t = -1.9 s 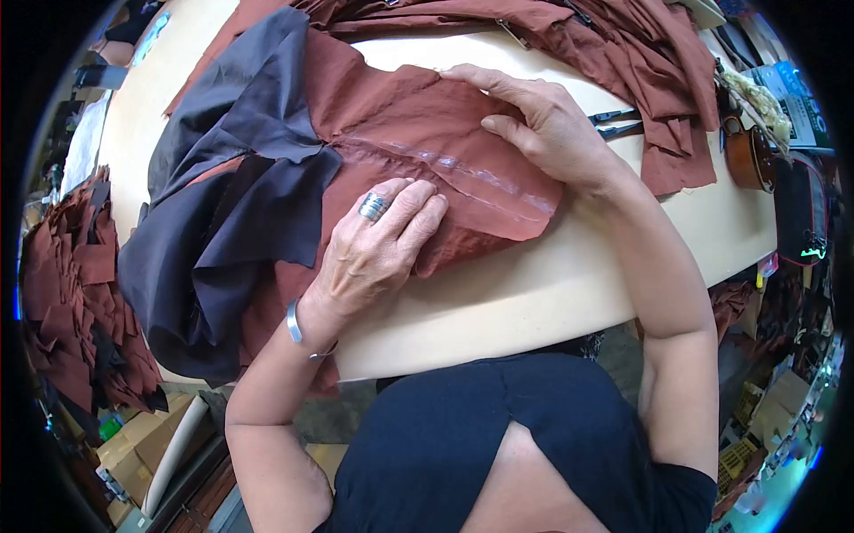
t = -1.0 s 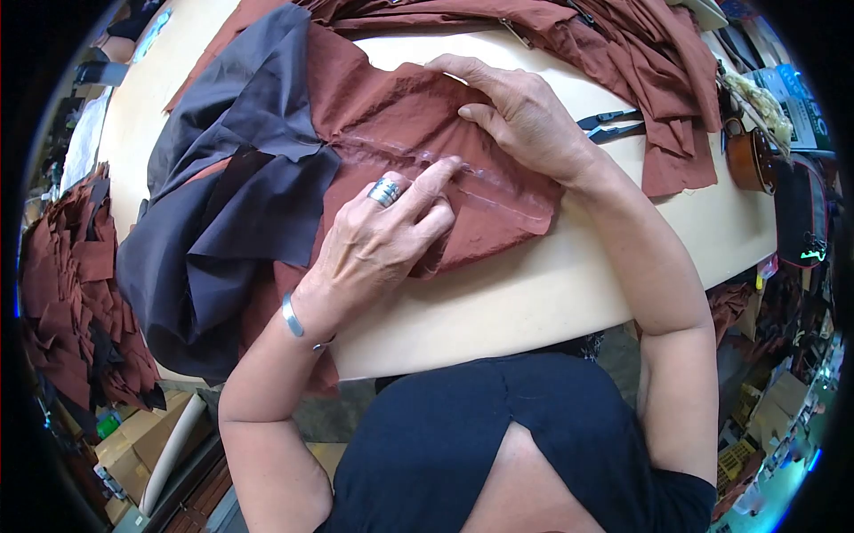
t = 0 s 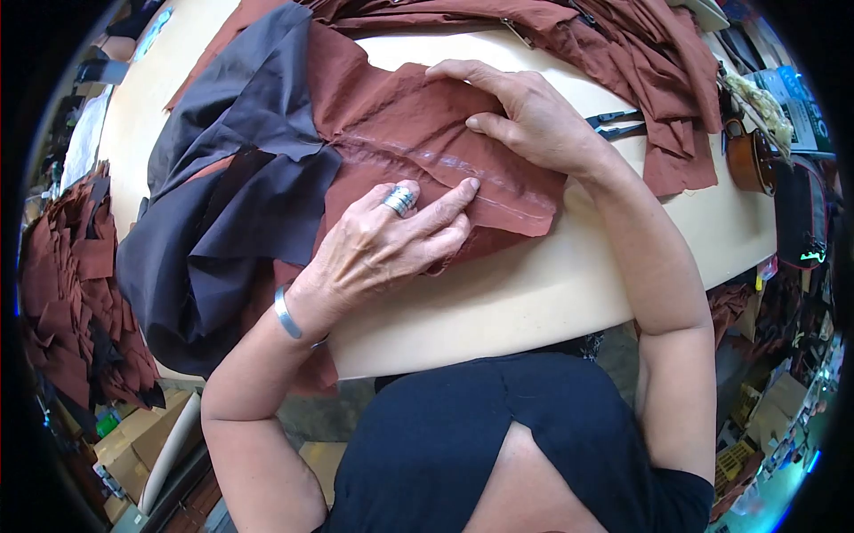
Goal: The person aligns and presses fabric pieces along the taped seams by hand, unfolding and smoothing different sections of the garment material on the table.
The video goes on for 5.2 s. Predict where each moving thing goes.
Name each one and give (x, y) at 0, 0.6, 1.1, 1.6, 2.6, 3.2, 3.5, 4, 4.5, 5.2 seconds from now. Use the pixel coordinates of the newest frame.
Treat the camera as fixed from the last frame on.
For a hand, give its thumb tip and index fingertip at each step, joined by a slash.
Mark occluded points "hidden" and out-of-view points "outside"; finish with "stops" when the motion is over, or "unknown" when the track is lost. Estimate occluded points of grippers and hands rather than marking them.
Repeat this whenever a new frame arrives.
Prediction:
left hand: (421, 242)/(431, 225) (429, 244)/(448, 216) (402, 232)/(420, 193) (409, 230)/(420, 208) (397, 225)/(415, 193) (409, 226)/(425, 218) (407, 227)/(424, 210) (407, 231)/(429, 213) (391, 225)/(404, 188) (381, 213)/(390, 199)
right hand: (472, 119)/(434, 70) (471, 121)/(433, 65) (441, 106)/(400, 43) (442, 105)/(412, 49) (440, 114)/(399, 51) (440, 109)/(403, 54) (442, 127)/(403, 50) (492, 201)/(442, 94) (454, 146)/(420, 47) (430, 101)/(398, 48)

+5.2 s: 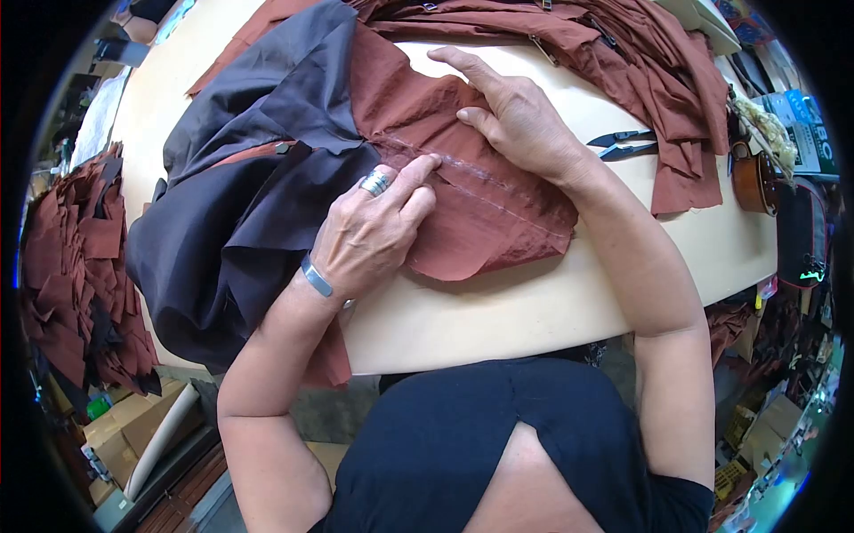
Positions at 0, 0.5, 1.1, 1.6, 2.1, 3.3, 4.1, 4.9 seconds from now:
left hand: (406, 212)/(416, 199) (420, 226)/(435, 216) (414, 224)/(440, 199) (394, 221)/(422, 188) (391, 213)/(415, 196) (399, 215)/(413, 189) (412, 226)/(436, 207) (382, 201)/(407, 171)
right hand: (460, 109)/(435, 55) (460, 111)/(430, 54) (471, 120)/(441, 67) (446, 120)/(413, 54) (446, 118)/(410, 59) (441, 110)/(405, 54) (437, 132)/(413, 58) (493, 151)/(452, 63)

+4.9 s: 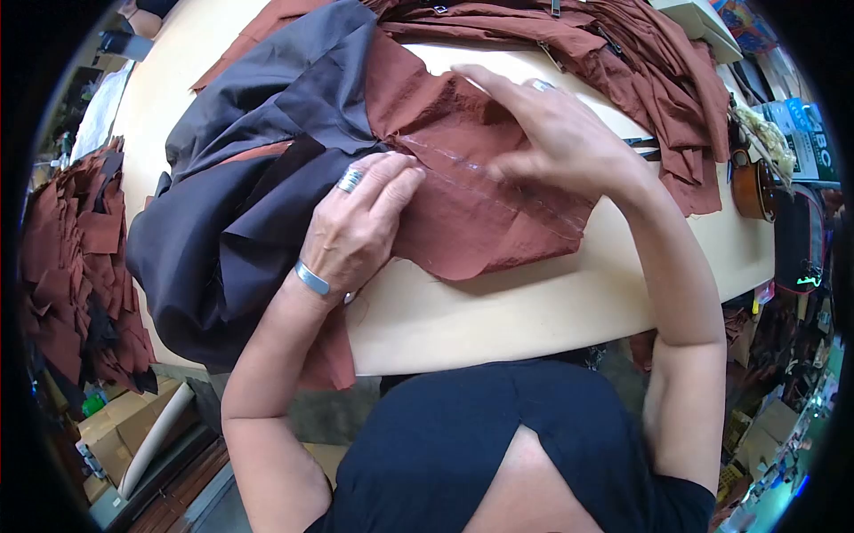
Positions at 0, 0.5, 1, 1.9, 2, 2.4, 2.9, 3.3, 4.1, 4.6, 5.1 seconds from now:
rust fabric piece with navy lining and zipper: (358, 163) (360, 165) (362, 164) (354, 158) (356, 172) (356, 184) (353, 182) (354, 183) (356, 172) (360, 175) (353, 200)
left hand: (391, 201)/(418, 172) (388, 206)/(414, 179) (405, 212)/(421, 198) (379, 188)/(394, 176) (353, 165)/(364, 152) (361, 160)/(338, 136) (340, 138)/(346, 122) (343, 137)/(347, 119) (333, 133)/(342, 117) (416, 229)/(394, 141) (412, 218)/(425, 229)
right hand: (502, 155)/(464, 67) (447, 109)/(412, 41) (449, 107)/(414, 49) (446, 151)/(397, 114) (447, 167)/(392, 140) (442, 192)/(401, 170) (437, 195)/(413, 182) (440, 188)/(413, 178) (460, 208)/(442, 190) (568, 267)/(554, 234) outside

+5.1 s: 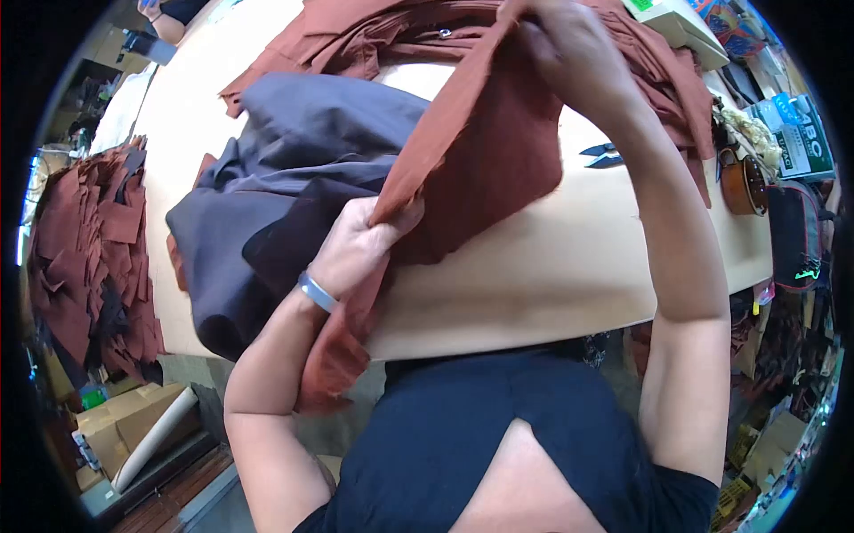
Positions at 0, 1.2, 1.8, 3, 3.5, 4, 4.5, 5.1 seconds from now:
rust fabric piece with navy lining and zipper: (367, 187) (326, 199) (362, 212) (391, 98) (330, 53) (346, 165) (210, 213) (211, 219)
left hand: (416, 206)/(427, 219) (457, 226)/(460, 242) (292, 301)/(265, 242) (307, 157)/(305, 126) (237, 123)/(239, 100) (409, 178)/(412, 91) (107, 206)/(112, 180) (156, 239)/(143, 219)
right hand: (514, 16)/outside (510, 53)/(500, 15) (451, 242)/(395, 203) (555, 151)/(510, 72) (669, 83)/(664, 11) (668, 80)/(663, 1) (606, 75)/(620, 22) (550, 123)/(538, 72)

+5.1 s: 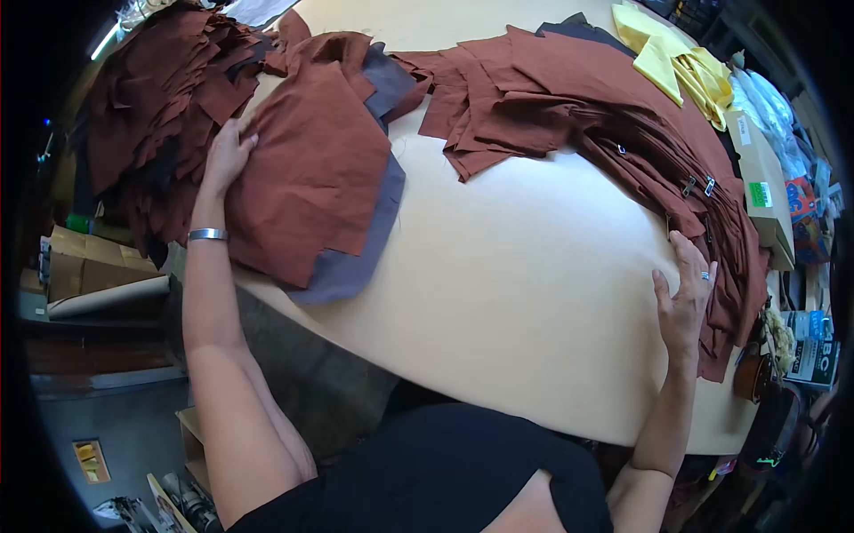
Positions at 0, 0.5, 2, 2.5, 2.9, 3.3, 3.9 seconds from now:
rust fabric piece with navy lining and zipper: (320, 160) (260, 95) (364, 191) stops
rust fabric piece with navy lining and zipper: (607, 91) (607, 91) (713, 151) (739, 170) (669, 174) (648, 199) (636, 253)
left hand: (254, 139)/(252, 111) (172, 40)/(169, 30) (583, 99)/(581, 82) (601, 36)/(592, 33) (426, 29)/(406, 22) (622, 213)/(659, 219) (522, 230)/(543, 232)
right hand: (659, 273)/(675, 234) (656, 277)/(667, 241) (715, 271)/(744, 248) (753, 291)/(778, 278) (726, 297)/(749, 264) (664, 312)/(684, 267) (646, 326)/(677, 273)

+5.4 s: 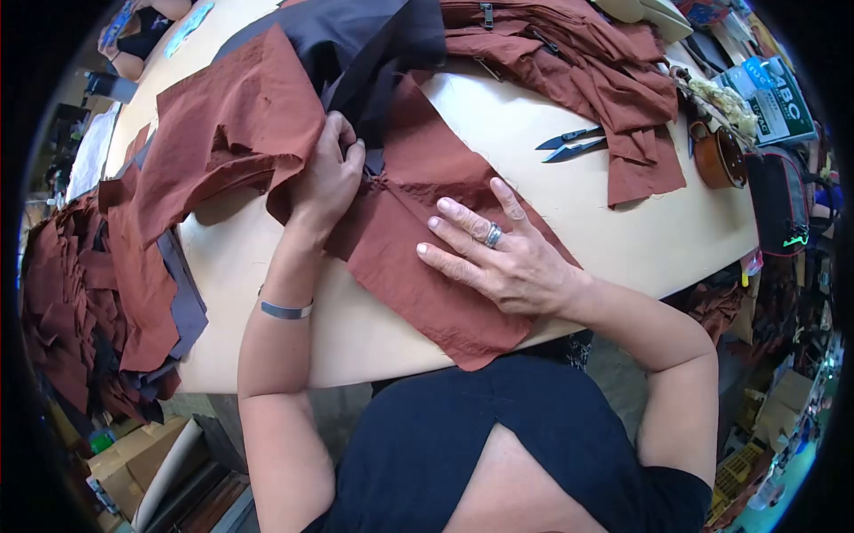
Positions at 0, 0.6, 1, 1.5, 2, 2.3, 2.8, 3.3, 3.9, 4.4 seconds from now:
rust fabric piece with navy lining and zipper: (354, 153) (363, 135) (380, 134) (377, 132) (368, 153) (372, 156) (372, 159) (372, 160) (373, 138) (375, 130)
left hand: (361, 143)/(352, 142) (360, 133)/(378, 128) (364, 128)/(378, 123) (366, 127)/(379, 123) (372, 128)/(384, 124) (373, 129)/(383, 124) (371, 127)/(381, 120) (374, 125)/(384, 120) (369, 114)/(382, 109) (367, 114)/(377, 111)
right hand: (476, 267)/(425, 247) (515, 231)/(482, 195) (717, 188)/(740, 172) (727, 192)/(745, 176) (450, 190)/(415, 181) (425, 178)/(397, 169) (445, 205)/(420, 202) (479, 242)/(450, 236) (662, 171)/(656, 141) (714, 190)/(730, 170)

